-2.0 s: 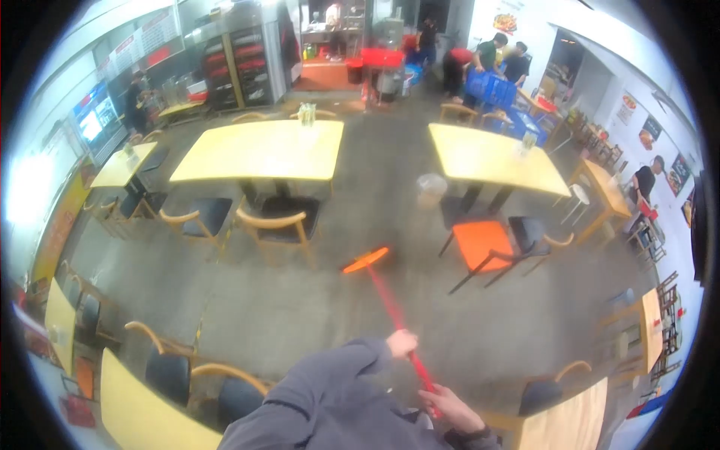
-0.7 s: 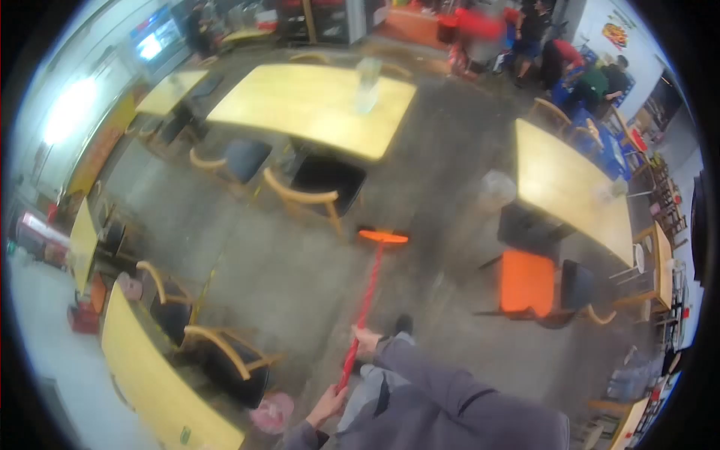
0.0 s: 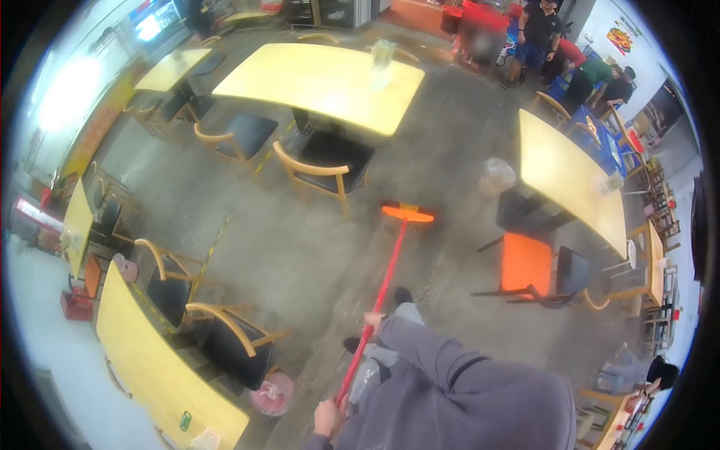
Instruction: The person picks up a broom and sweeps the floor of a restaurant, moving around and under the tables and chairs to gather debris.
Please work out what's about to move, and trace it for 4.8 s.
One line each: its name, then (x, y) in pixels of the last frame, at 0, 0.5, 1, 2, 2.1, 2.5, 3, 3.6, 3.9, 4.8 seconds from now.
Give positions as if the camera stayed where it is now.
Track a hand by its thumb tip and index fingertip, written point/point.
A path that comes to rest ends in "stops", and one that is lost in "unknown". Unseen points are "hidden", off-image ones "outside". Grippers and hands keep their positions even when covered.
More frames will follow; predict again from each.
red-handled broom with orange head: (384, 290) (413, 188) (399, 168) (420, 189) (416, 200) (438, 170) (448, 167) (412, 229) (385, 293) (455, 162)
left hand: (347, 398)/(337, 402) (401, 242)/(390, 257) (407, 216)/(397, 233) (417, 230)/(405, 242) (412, 256)/(402, 269) (420, 214)/(408, 225) (432, 201)/(422, 212) (379, 296)/(366, 306) (346, 396)/(338, 408) (446, 198)/(441, 212)
right hand: (366, 315)/(363, 321) (390, 218)/(388, 223) (390, 193)/(391, 197) (403, 217)/(401, 225) (395, 242)/(393, 251) (422, 192)/(417, 201) (432, 185)/(444, 188) (383, 262)/(404, 255) (356, 334)/(368, 335) (444, 177)/(443, 182)

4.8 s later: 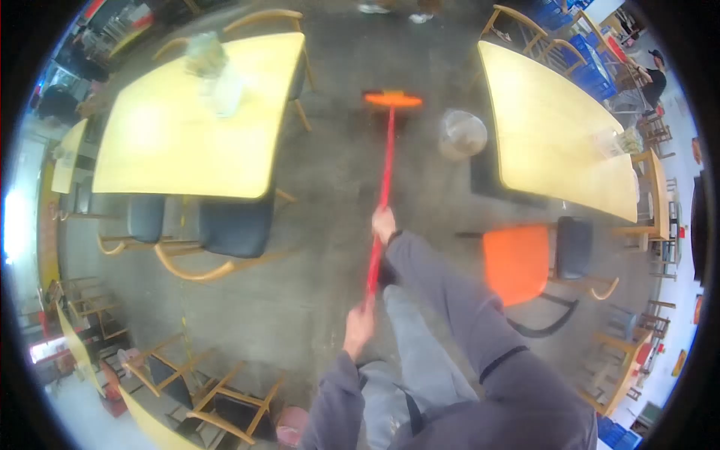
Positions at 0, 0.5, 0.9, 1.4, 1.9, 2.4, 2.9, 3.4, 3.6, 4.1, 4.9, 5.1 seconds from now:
red-handled broom with orange head: (385, 191) (383, 183) (376, 229) (383, 198) (365, 270) (382, 199) (368, 297) (349, 370) (365, 348) (392, 337) (337, 446) (338, 435)
left hand: (371, 297)/(370, 315) (374, 302)/(368, 319) (369, 406)/(366, 419) (378, 320)/(375, 328) (372, 438)/(369, 448) (389, 317)/(386, 335) (362, 420)/(361, 427) outside outside (386, 421)/(382, 424) outside outside
right hand: (376, 207)/(377, 211) (375, 216)/(380, 224) (364, 305)/(365, 315) (375, 234)/(377, 245) (358, 352)/(360, 364) (379, 235)/(386, 230) (360, 334)/(372, 328) (344, 414)/(345, 420) (357, 385)/(358, 389) (382, 345)/(389, 340) outside outside

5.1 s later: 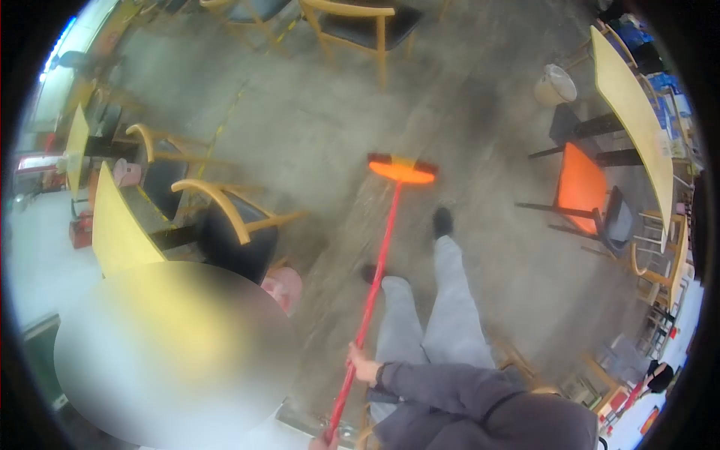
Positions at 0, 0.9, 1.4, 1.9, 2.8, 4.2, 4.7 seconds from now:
red-handled broom with orange head: (380, 268) (438, 135) (434, 137) (425, 129) (356, 152) (282, 134) (267, 61)
left hand: (339, 434)/(333, 438) (432, 265)/(421, 284) (455, 280)/(451, 301) (451, 232)/(449, 257) (420, 289)/(421, 304) (335, 271)/(337, 290) (256, 126)/(259, 143)
right hand: (349, 342)/(348, 351) (429, 177)/(422, 187) (445, 189)/(438, 211) (429, 163)/(426, 188) (373, 196)/(376, 212) (306, 173)/(313, 198) (271, 85)/(271, 101)

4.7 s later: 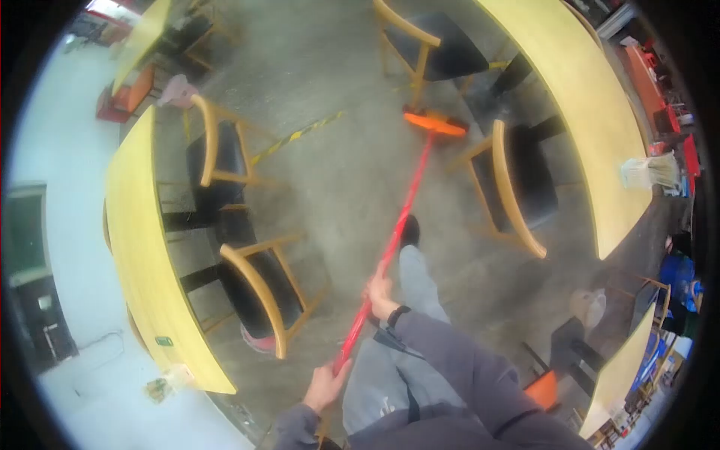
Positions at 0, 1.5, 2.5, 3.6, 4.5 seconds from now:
red-handled broom with orange head: (401, 225) (370, 91) (343, 66) (330, 182) (375, 214)
left hand: (354, 362)/(347, 366) (226, 140)/(210, 142) (217, 64)/(206, 62) (251, 395)/(255, 406) (366, 346)/(360, 343)
right hand: (386, 260)/(374, 281) (341, 113)/(326, 124) (339, 89)/(318, 96) (302, 235)/(298, 251) (401, 303)/(396, 307)

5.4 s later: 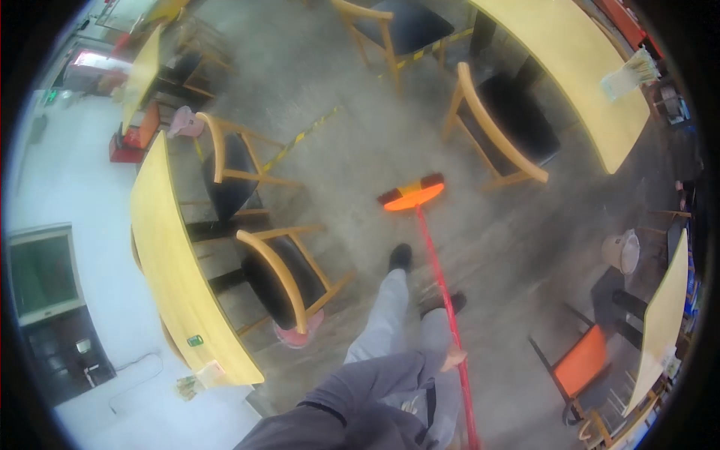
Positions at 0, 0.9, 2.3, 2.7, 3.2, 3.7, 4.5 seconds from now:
red-handled broom with orange head: (442, 287) (344, 196) (335, 190) (380, 272) (453, 408) (426, 345) (403, 355)
left hand: (466, 353)/(460, 350) (364, 212)/(349, 203) (348, 209)/(339, 200) (389, 300)/(388, 290) (452, 449)/(444, 439) (420, 392)/(411, 383) (400, 364)/(387, 353)
right hand: (468, 449)/(473, 443) (389, 277)/(385, 274) (361, 277)/(364, 277) (428, 366)/(421, 371) outside outside (378, 435)/(370, 431)

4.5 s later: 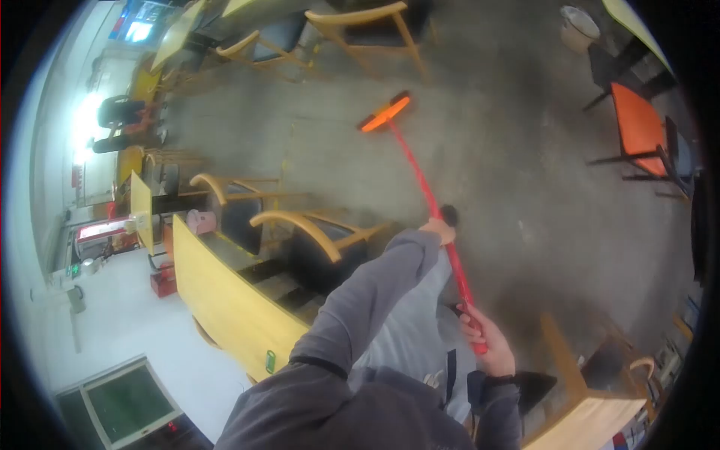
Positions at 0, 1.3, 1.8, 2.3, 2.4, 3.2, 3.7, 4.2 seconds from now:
red-handled broom with orange head: (428, 193) (474, 169) (472, 309) (464, 359) (462, 342) (423, 300) (435, 403) (432, 395)
left hand: (452, 226)/(435, 229) (463, 191)/(450, 185) (466, 350)/(456, 341) (458, 429)/(455, 431) (462, 416)/(459, 421) (436, 318)/(430, 305) outside/(420, 448) outside
right hand: (474, 307)/(461, 308) (458, 263)/(445, 256) (457, 415)/(450, 415) outside outside (428, 383)/(417, 382) outside outside

